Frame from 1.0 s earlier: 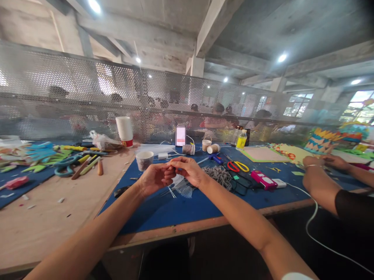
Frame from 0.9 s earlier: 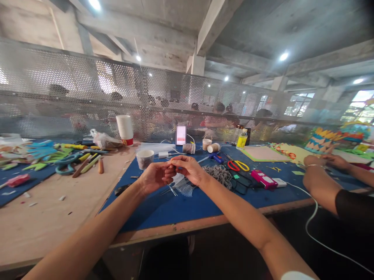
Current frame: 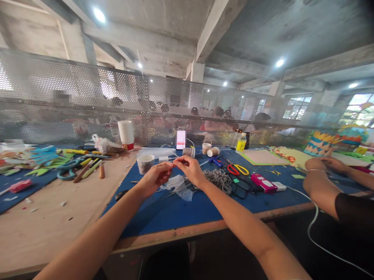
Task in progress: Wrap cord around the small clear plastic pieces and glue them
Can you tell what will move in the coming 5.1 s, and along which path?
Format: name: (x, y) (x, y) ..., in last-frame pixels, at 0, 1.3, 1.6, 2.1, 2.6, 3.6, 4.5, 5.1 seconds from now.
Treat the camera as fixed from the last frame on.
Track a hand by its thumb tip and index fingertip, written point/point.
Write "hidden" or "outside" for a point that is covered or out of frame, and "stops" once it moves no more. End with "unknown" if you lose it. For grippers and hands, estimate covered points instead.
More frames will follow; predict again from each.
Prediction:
blue hot glue gun: (216, 162) (216, 162) (216, 162) (216, 162) (216, 162) (214, 159) (207, 142) (204, 146)
small clear plastic piece: (173, 163) (167, 158) (175, 161) (174, 161) (175, 162) (172, 163) (169, 162) (179, 170)
left hand: (173, 166)/(173, 168) (167, 159)/(168, 158) (175, 165)/(175, 164) (175, 164)/(175, 165) (172, 163)/(173, 165) (170, 164)/(171, 164) (167, 162)/(168, 162) (177, 169)/(178, 170)
right hand: (176, 162)/(174, 163) (186, 169)/(186, 171) (179, 158)/(176, 158) (181, 157)/(181, 159) (188, 153)/(188, 156) (217, 163)/(218, 161) (209, 148)/(207, 149) (197, 154)/(196, 153)

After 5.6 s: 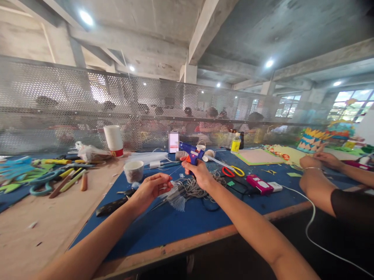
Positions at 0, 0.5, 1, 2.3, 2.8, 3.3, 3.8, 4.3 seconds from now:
blue hot glue gun: (192, 152) (191, 154) (193, 155) (186, 162) stops
small clear plastic piece: (172, 180) (173, 181) (163, 168) (160, 165) stops
left hand: (169, 178)/(170, 179) (172, 179)/(174, 180) (161, 171)/(162, 171) (156, 169)/(158, 167) stops
right hand: (184, 163)/(183, 161) (183, 164)/(182, 163) (184, 162)/(182, 163) (179, 170)/(180, 171) stops

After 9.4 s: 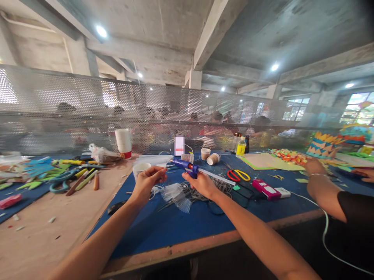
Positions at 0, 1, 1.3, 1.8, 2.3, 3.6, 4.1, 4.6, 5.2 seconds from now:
blue hot glue gun: (189, 167) (190, 165) (192, 164) (207, 153) (216, 162) (213, 173) stops
small clear plastic piece: (167, 168) (166, 168) (166, 169) (163, 168) (162, 168) (159, 165) (158, 165) (167, 168) (167, 169)
grey cord: (200, 195) (200, 195) (200, 195) (200, 195) (200, 195) (200, 195) (207, 191) (198, 192) (205, 189)
left hand: (167, 170)/(166, 172) (166, 170)/(165, 171) (166, 171)/(165, 171) (162, 168)/(161, 169) (162, 168)/(160, 169) (160, 165)/(159, 167) (158, 166)/(158, 166) (166, 171)/(167, 172) (163, 171)/(164, 169)
right hand: (184, 174)/(185, 176) (186, 172)/(188, 176) (187, 170)/(188, 175) (206, 162)/(209, 156) (217, 169)/(221, 164) (186, 178)/(183, 179) (162, 186)/(163, 187) (173, 164)/(174, 165) (218, 142)/(217, 144)

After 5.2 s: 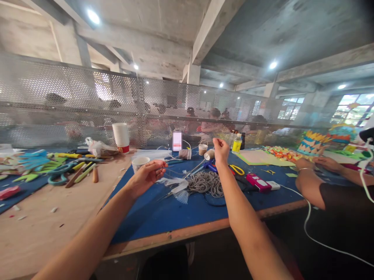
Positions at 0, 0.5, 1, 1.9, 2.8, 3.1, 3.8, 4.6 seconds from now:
grey cord: (203, 181) (200, 183) (202, 181) (198, 183) (200, 183) (199, 182) (210, 181) (211, 181)
right hand: (215, 138)/(214, 139) (176, 157)/(171, 156) (203, 142)/(201, 143) (177, 158)/(176, 159) (174, 163)/(174, 164) (185, 153)/(184, 154) (164, 174)/(161, 176) (170, 167)/(170, 168)

